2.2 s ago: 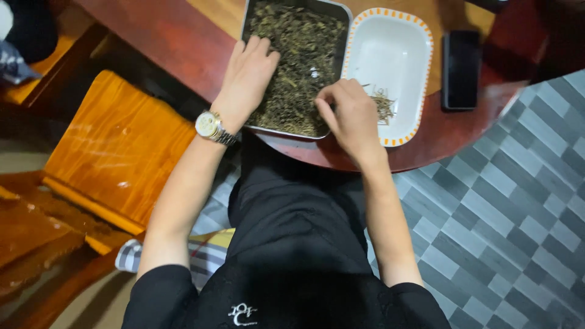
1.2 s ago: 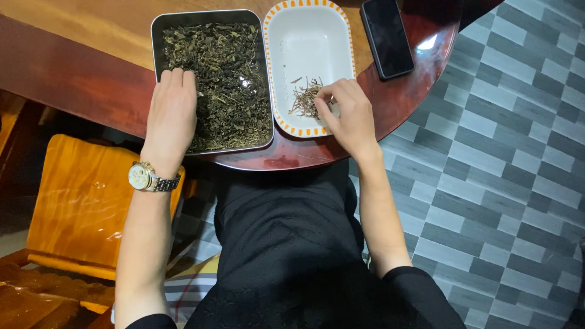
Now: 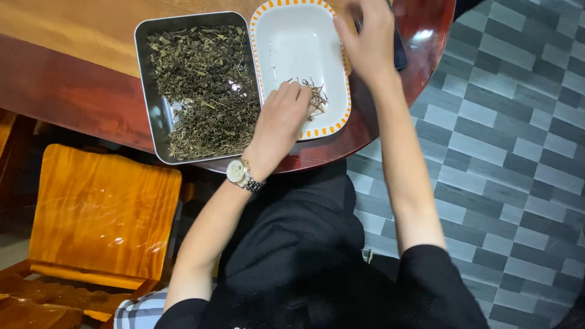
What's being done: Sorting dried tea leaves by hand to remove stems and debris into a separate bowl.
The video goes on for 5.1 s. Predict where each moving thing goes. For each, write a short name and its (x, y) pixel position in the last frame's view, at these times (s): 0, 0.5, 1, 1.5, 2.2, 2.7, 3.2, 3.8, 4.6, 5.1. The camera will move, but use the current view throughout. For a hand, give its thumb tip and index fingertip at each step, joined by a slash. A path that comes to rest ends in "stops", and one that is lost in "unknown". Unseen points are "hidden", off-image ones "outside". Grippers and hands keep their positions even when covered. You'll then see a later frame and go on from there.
small clear plastic packet: hidden hidden hidden (457, 100) (503, 163) (502, 186) (515, 197) (536, 206) (572, 223) (555, 237)
left hand: (310, 110)/(305, 103) (299, 124)/(292, 119) (268, 50)/(265, 52) outside outside unknown

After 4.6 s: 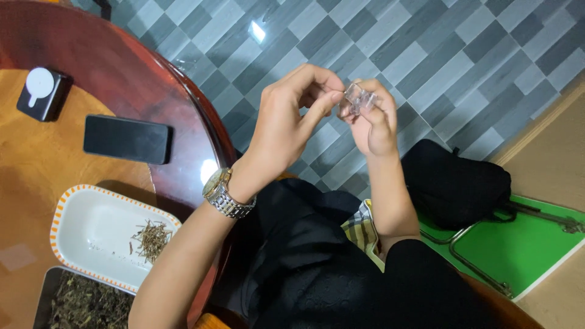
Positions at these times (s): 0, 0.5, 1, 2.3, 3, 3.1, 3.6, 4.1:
small clear plastic packet: (359, 99) (394, 88) (415, 81) (428, 79) (431, 76) (413, 71) (382, 51) (426, 8)
small metal piece: (346, 93) (369, 98) (401, 80) (422, 83) (424, 87) (418, 83) hidden hidden
left hand: (340, 93)/(342, 93) (360, 94)/(363, 91) (397, 76)/(400, 75) (420, 74)/(421, 75) (424, 78)/(424, 79) (416, 75)/(415, 76) (382, 70)/(373, 75) (275, 117)/(264, 107)
right hand: (360, 105)/(354, 96) (401, 85)/(383, 83) (417, 81)/(402, 81) (436, 78)/(418, 80) (441, 73)/(416, 72) (427, 67)/(399, 64) (389, 53)/(375, 41) (434, 4)/outside

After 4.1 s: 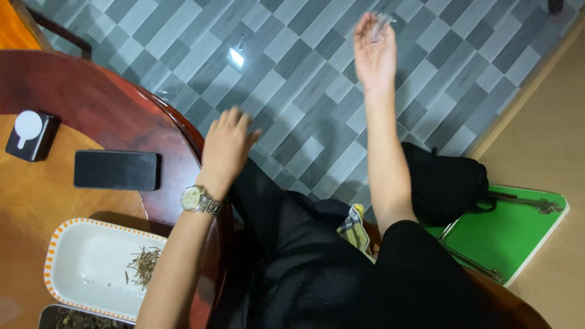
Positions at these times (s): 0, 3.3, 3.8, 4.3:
right hand: (386, 23)/(374, 13) outside outside (478, 41)/(466, 59)

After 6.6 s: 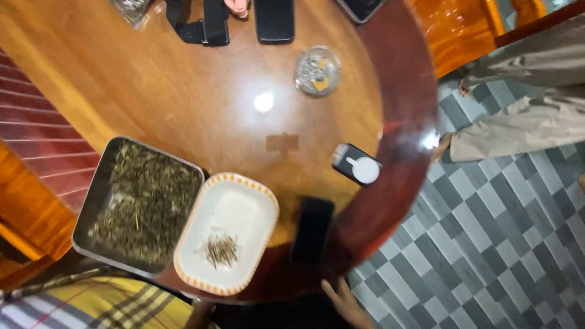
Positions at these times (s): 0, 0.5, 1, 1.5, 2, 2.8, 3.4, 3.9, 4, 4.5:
left hand: (217, 257)/(206, 242) (198, 223)/(191, 221) (193, 216)/(191, 223) (158, 227)/(149, 237) (112, 230)/(104, 227) (142, 234)/(140, 233) (165, 248)/(162, 251) unknown

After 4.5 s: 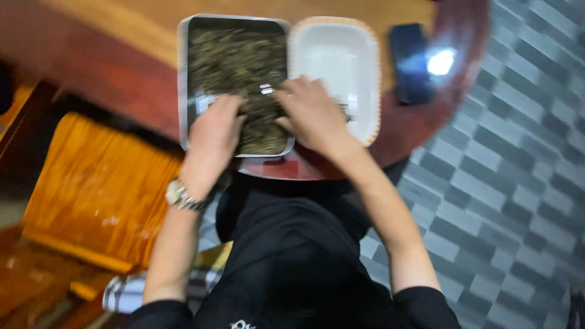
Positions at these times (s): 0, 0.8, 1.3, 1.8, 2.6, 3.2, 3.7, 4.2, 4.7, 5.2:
dried tea stem: hidden hidden hidden hidden (282, 110) (258, 109) (305, 95) hidden hidden hidden
left hand: (242, 118)/(243, 102) (247, 122)/(235, 112) (206, 62)/(204, 67) (237, 34)/(241, 27) (276, 112)/(277, 101) (254, 112)/(256, 104) (239, 99)/(237, 99) (254, 115)/(250, 112) (241, 107)/(241, 102) (254, 114)/(254, 113)
right hand: (281, 122)/(277, 96) (281, 58)/(278, 43) (271, 62)/(273, 58) (330, 109)/(335, 108) (283, 116)/(281, 104) (260, 111)/(253, 104) (308, 93)/(303, 88) (345, 108)/(342, 103) (335, 116)/(335, 111) (328, 120)/(328, 114)

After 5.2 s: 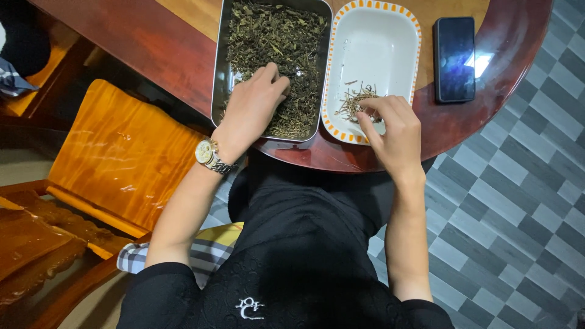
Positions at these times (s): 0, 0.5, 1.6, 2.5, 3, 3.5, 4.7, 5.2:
left hand: (281, 96)/(282, 95) (276, 93)/(277, 95) (323, 111)/(328, 101) (298, 78)/(310, 70) (299, 99)/(289, 99) (380, 118)/(372, 107) (278, 83)/(285, 84) (243, 91)/(244, 87)
right hand: (358, 110)/(359, 104) (337, 113)/(337, 106) (355, 110)/(349, 107) (374, 83)/(375, 72) (383, 116)/(390, 114) (380, 103)/(382, 106) (314, 107)/(313, 105) (287, 92)/(286, 62)

